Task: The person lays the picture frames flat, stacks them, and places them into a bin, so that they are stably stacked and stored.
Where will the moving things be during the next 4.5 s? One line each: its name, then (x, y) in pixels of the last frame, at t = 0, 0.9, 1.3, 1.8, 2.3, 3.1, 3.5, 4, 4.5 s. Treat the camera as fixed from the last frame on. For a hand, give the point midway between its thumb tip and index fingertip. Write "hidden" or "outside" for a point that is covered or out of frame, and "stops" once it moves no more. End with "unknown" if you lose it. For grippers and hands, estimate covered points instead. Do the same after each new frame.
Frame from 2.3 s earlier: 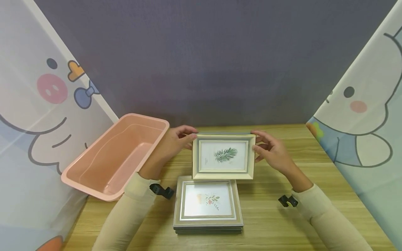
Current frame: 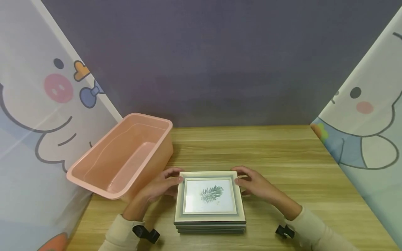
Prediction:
pink plastic bin: (122, 157) (122, 157) (122, 157) (123, 156) (136, 152) (174, 139) (192, 137) (206, 137) (209, 136)
left hand: (182, 178) (155, 154) (148, 158) (146, 157) (154, 157) (177, 152) (187, 150) (201, 149) (203, 148)

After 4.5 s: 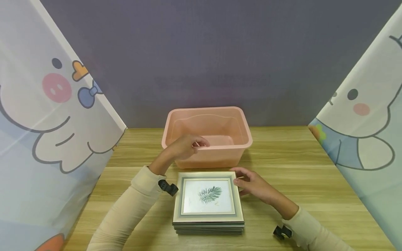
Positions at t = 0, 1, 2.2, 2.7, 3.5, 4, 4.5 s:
cream picture frame with green leaf print: (208, 197) (208, 197) (208, 196) (211, 191) (213, 186) (213, 177) (214, 148)
stack of picture frames: (209, 228) (209, 228) (209, 227) (213, 222) (214, 220) (216, 216) (216, 190)
left hand: (201, 148) (181, 166) (181, 195) (181, 192) (181, 186) (176, 175) (174, 146)
right hand: (233, 179) (232, 179) (236, 197) (239, 191) (246, 177) (250, 166) (253, 143)

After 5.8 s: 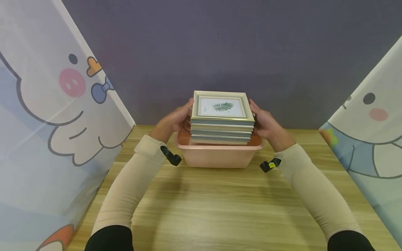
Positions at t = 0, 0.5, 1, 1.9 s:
cream picture frame with green leaf print: (222, 107) (220, 117) (219, 124) hidden
left hand: (194, 109) (199, 119) (201, 121) unknown
right hand: (251, 99) (242, 112) (236, 116) unknown

